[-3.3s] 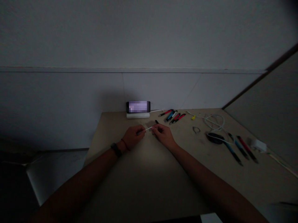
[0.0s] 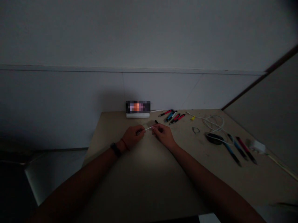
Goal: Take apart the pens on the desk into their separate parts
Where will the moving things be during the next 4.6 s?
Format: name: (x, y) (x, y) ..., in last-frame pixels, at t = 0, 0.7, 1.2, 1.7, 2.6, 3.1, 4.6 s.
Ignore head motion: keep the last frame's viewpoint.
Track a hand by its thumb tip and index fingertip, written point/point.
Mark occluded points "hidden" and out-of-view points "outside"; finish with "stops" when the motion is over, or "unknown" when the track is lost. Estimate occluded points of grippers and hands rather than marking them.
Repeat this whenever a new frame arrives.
left hand: (145, 132)/(144, 136) (143, 129)/(142, 133) (143, 129)/(142, 133) (143, 129)/(143, 133) (145, 130)/(143, 134) (145, 131)/(143, 135) (142, 124)/(140, 125)
right hand: (152, 128)/(151, 130) (166, 120)/(165, 121) (162, 125)/(157, 123) (158, 131)/(151, 125) (151, 134)/(146, 126) (157, 127)/(154, 123) (152, 131)/(150, 131)

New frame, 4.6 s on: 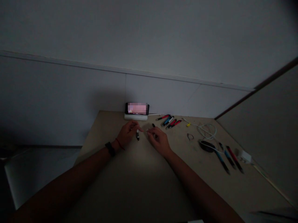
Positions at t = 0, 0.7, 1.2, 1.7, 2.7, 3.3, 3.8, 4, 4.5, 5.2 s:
white pen barrel with black end: (137, 134) (145, 129) (147, 130) (147, 131) (148, 130) (148, 130) (149, 131) (149, 131) (149, 129) (153, 127)
thin white ink refill: (150, 133) (152, 136) (154, 138) stops
left hand: (140, 126)/(138, 127) (140, 125)/(138, 126) (144, 133)/(143, 131) (143, 133)/(144, 134) (143, 134)/(145, 133) (143, 132)/(144, 136) (143, 133)/(144, 136) (143, 132)/(144, 135) (142, 131)/(144, 131) (142, 131)/(142, 130)
right hand: (149, 134)/(147, 134) (151, 131)/(150, 136) (157, 127)/(154, 135) (157, 128)/(150, 130) (156, 128)/(154, 128) (154, 130)/(153, 129) (152, 131)/(150, 130) (152, 131)/(150, 130) (154, 129)/(152, 129) (157, 126)/(156, 128)

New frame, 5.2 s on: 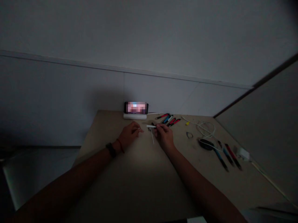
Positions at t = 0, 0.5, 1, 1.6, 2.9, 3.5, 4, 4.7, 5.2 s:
white pen barrel with black end: (152, 126) (154, 126) (152, 127) (145, 128) stops
blue pen with black grip: (166, 120) (166, 120) (166, 120) (166, 120) (166, 120) (166, 120) (165, 120) (161, 120) (152, 127)
left hand: (141, 131)/(141, 130) (140, 134)/(144, 134) (138, 135)/(145, 135) (140, 135)/(144, 134) (141, 134)/(142, 134) (143, 137)/(142, 138) (142, 137)/(142, 138) (142, 134)/(143, 130) (142, 136)/(145, 130)
right hand: (157, 126)/(155, 127) (155, 128)/(153, 125) (152, 130)/(151, 126) (152, 130)/(151, 129) (153, 130)/(151, 129) (158, 128)/(160, 124) (159, 128)/(160, 125) (161, 125)/(162, 121) (153, 130)/(152, 128)

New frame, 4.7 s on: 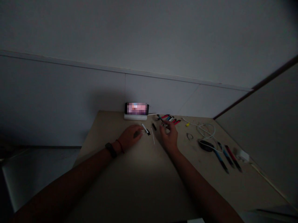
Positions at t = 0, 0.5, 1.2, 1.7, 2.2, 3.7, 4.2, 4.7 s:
black pen grip section: (154, 127) (156, 126) (157, 125) (158, 124) stops
blue pen with black grip: (162, 121) (153, 127) (154, 128) (156, 123) (146, 128) (150, 133) stops
right hand: (162, 126)/(162, 122) (154, 131)/(152, 129) (155, 132)/(154, 130) (158, 128)/(156, 126) (147, 135)/(146, 133) (151, 130)/(154, 139) stops

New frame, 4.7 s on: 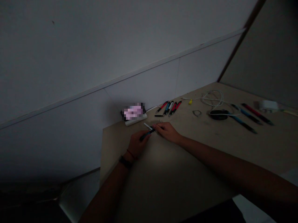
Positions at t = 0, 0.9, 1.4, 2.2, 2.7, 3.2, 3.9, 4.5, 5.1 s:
left hand: (150, 135)/(151, 133) (151, 136)/(150, 133) (147, 134)/(148, 140) (145, 132)/(147, 137) (147, 134)/(148, 133) (148, 134)/(149, 134) (150, 136)/(148, 133) (147, 134)/(149, 137) (149, 135)/(147, 132)

